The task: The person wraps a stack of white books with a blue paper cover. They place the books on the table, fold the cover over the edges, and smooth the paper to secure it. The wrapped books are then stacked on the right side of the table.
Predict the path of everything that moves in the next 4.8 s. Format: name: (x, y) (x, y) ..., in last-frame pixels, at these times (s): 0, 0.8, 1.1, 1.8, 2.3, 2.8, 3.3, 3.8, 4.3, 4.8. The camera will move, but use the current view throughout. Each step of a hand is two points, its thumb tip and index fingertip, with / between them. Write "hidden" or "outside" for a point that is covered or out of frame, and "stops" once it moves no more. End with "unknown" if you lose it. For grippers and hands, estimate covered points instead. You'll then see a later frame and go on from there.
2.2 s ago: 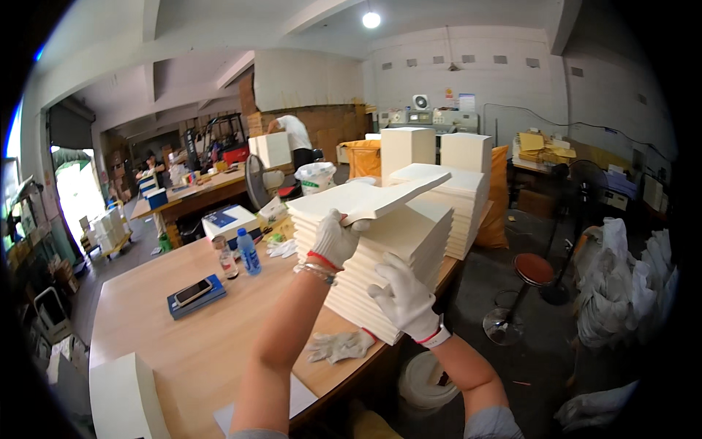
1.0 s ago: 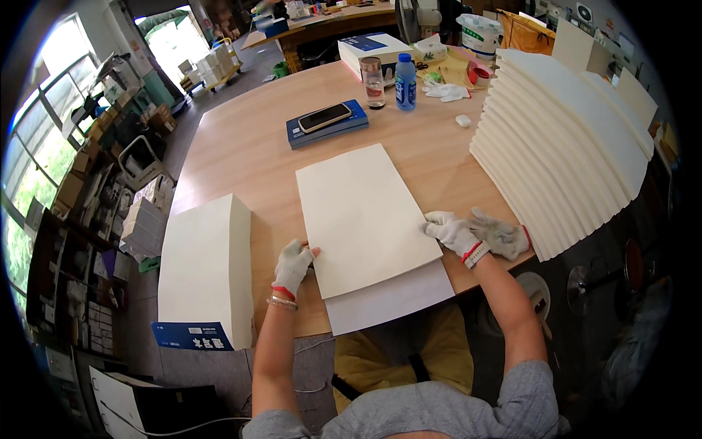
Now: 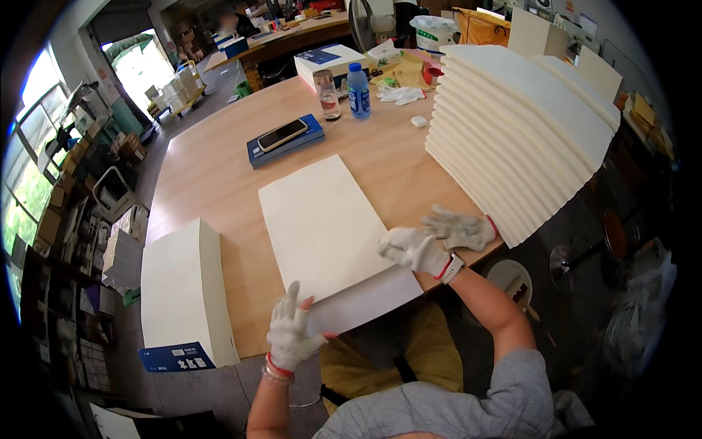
white sketchbook with blue cover: (327, 228) (330, 223) (330, 218) (328, 222) (327, 210) (334, 216) (322, 222) (225, 244) (163, 306) (167, 292)
white work glove with red cuff: (463, 228) (463, 228) (463, 228) (445, 233) (291, 327) (440, 222) (465, 231) stops
left hand: (327, 328)/(309, 299) (320, 317)/(317, 294) (304, 289)/(295, 289) (313, 286)/(365, 258) (321, 279)/(366, 261) (313, 284)/(359, 259) (323, 276)/(334, 285) (236, 318)/(233, 309) (167, 358)/(155, 369) (228, 371)/(199, 367)
right hand: (381, 253)/(382, 249) (385, 251)/(381, 256) (371, 262)/(380, 252) (448, 235)/(437, 227) (295, 331)/(291, 322) (429, 221)/(431, 206) (368, 195)/(364, 214) (300, 221)/(296, 215) (196, 289)/(213, 275) (359, 293)/(359, 264)

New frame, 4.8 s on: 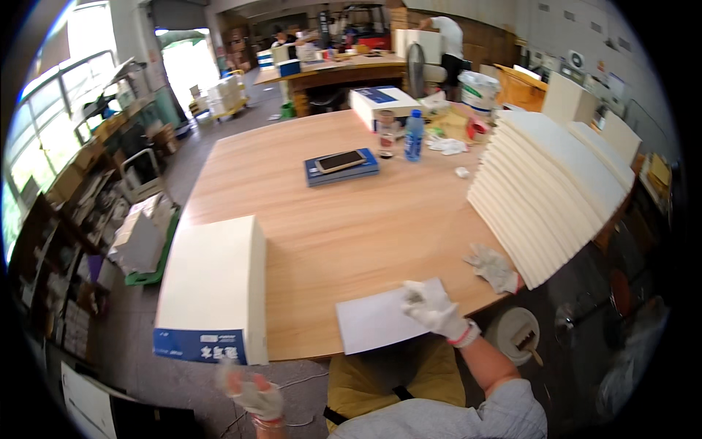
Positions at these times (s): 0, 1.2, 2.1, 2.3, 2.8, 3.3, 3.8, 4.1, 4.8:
white sketchbook with blue cover: (570, 151) (570, 151) (539, 167) (454, 218) (377, 256) (374, 257) (375, 257) stops
left hand: (259, 368)/(230, 358) (567, 157)/(568, 173) (492, 167)/(498, 172) (396, 231)/(401, 216) (335, 274)/(333, 275) (333, 323)/(320, 307) (337, 340)/(328, 318) (340, 339)/(328, 316) (373, 349)/(371, 308)
right hand: (403, 312)/(405, 288) (562, 313)/(569, 300) (562, 268)/(542, 257) (534, 217)/(502, 216) (419, 254)/(419, 257) (419, 254)/(421, 255) (419, 257)/(421, 256) (421, 258)/(425, 257) (424, 284)/(420, 284)

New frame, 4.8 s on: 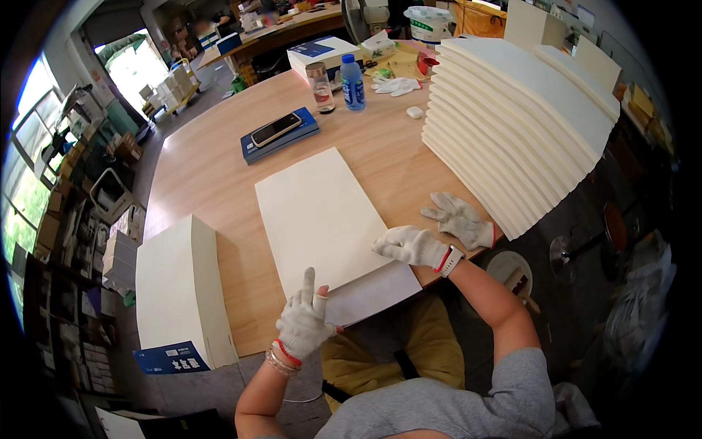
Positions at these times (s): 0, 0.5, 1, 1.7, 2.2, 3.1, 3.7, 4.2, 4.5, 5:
white sketchbook with blue cover: (322, 223) (322, 212) (325, 210) (321, 204) (326, 211) (292, 219) (163, 301) (167, 295) (157, 293) (157, 293)
white work glove with red cuff: (462, 221) (462, 221) (462, 221) (285, 317) (448, 214) (465, 219) stops
left hand: (337, 329)/(324, 287) (300, 287)/(292, 287) (305, 279)/(348, 243) (316, 273)/(364, 255) (311, 282)/(358, 255) (289, 282)/(293, 294) (163, 357)/(147, 368) (156, 355)/(151, 363) (150, 293)/(127, 275) (541, 102)/(556, 127)
right hand: (378, 251)/(378, 248) (370, 258)/(381, 250) (385, 232)/(391, 217) (286, 320)/(278, 300) (440, 217)/(436, 206) (341, 194)/(337, 193) (188, 275)/(200, 264) (216, 267)/(226, 250) (374, 231)/(368, 217) (532, 186)/(550, 158)

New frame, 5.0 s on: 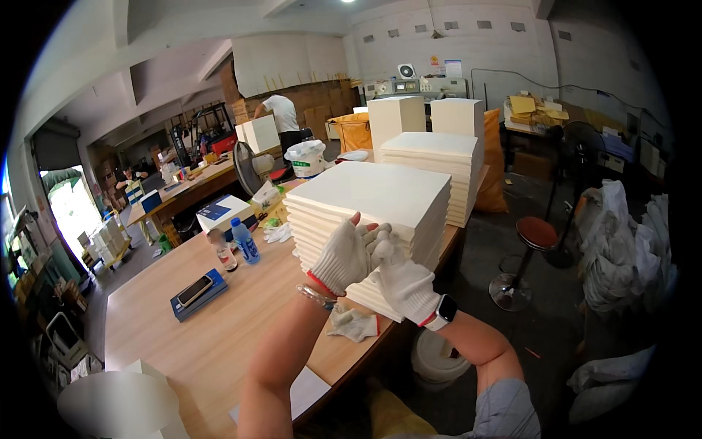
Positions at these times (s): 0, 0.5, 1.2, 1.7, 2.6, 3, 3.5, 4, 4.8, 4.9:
white sketchbook with blue cover: (373, 190) (371, 182) (313, 253) (253, 360) (251, 361) (247, 360) (245, 360) (241, 358) (242, 353) (243, 352)
left hand: (354, 215)/(378, 225) (358, 184)/(381, 200) (251, 292)/(261, 283) (222, 389)/(223, 386) (256, 435)/(236, 421) (255, 435)/(236, 421) (254, 433)/(230, 415) (270, 438)/(254, 405) (238, 410)/(226, 400) (239, 406)/(235, 374)
right hand: (378, 278)/(385, 249) (377, 276)/(391, 270) (361, 276)/(350, 270) (288, 346)/(291, 348) (290, 351)/(301, 352) (289, 352)/(302, 350) (284, 352)/(292, 350) (289, 369)/(295, 368) (289, 371)/(295, 361) (288, 364)/(295, 353)

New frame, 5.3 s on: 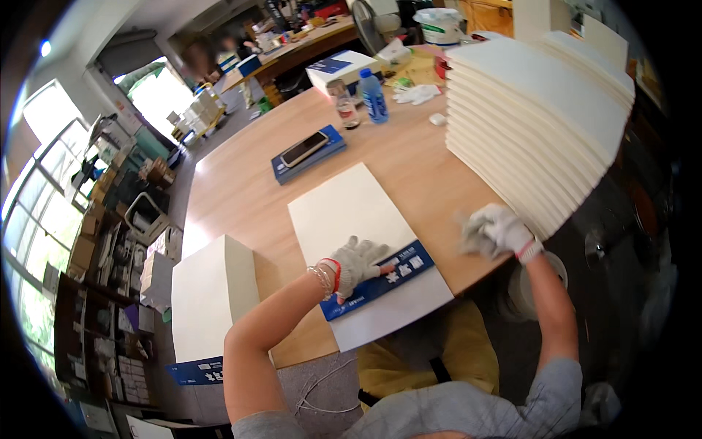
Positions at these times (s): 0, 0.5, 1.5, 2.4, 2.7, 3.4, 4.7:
white sketchbook with blue cover: (353, 228) (354, 222) (357, 226) (195, 327) (200, 321) (196, 309) (196, 309)
white sketchbook with blue cover: (546, 82) (546, 82) (546, 82) (546, 82) (546, 82) (546, 82) (462, 149)
white work glove with red cuff: (477, 237) (312, 331) (486, 223) stops
left hand: (341, 298)/(393, 267) (348, 290)/(392, 271) (365, 276)/(371, 296) (200, 369)/(183, 381) (199, 369)/(187, 379) (499, 148)/(508, 147) (378, 184)/(386, 168)
right hand: (473, 233)/(467, 225) (321, 334)/(317, 317) (390, 194)/(387, 204) (221, 297)/(238, 285) (226, 300)/(245, 284) (538, 190)/(551, 168) (527, 188)/(514, 168)

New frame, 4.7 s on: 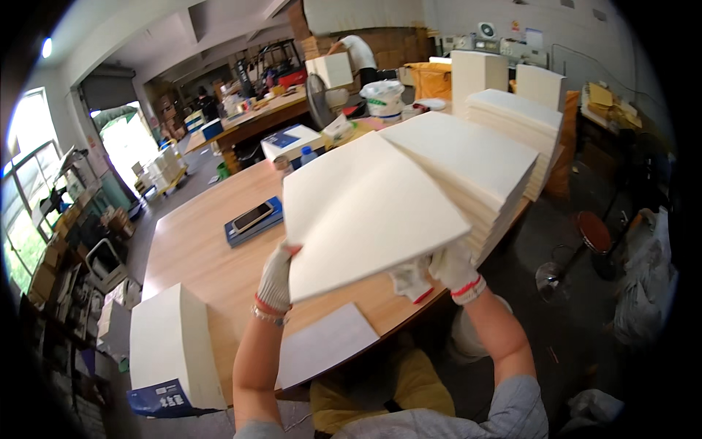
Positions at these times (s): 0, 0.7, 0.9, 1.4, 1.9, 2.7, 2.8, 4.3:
white sketchbook with blue cover: (367, 214) (300, 296) (302, 297) (299, 298) (294, 294) (289, 290) (289, 287) (294, 288)
white work glove with red cuff: (411, 281) (411, 281) (411, 281) (411, 281) (411, 281) (411, 281) (411, 281) (370, 301)
left hand: (301, 246)/(310, 234) (260, 324)/(262, 324) (259, 335)/(250, 331) (286, 380)/(267, 361) (303, 377)/(282, 341) (278, 349)/(272, 349) (278, 349)/(271, 349) (286, 343)/(330, 320)
right hand: (425, 238)/(417, 224) (336, 287)/(339, 285) (337, 287)/(339, 286) (339, 292)/(343, 286) (338, 309)/(342, 308) (335, 317)/(346, 309) (334, 317)/(346, 309) (377, 305)/(378, 301)

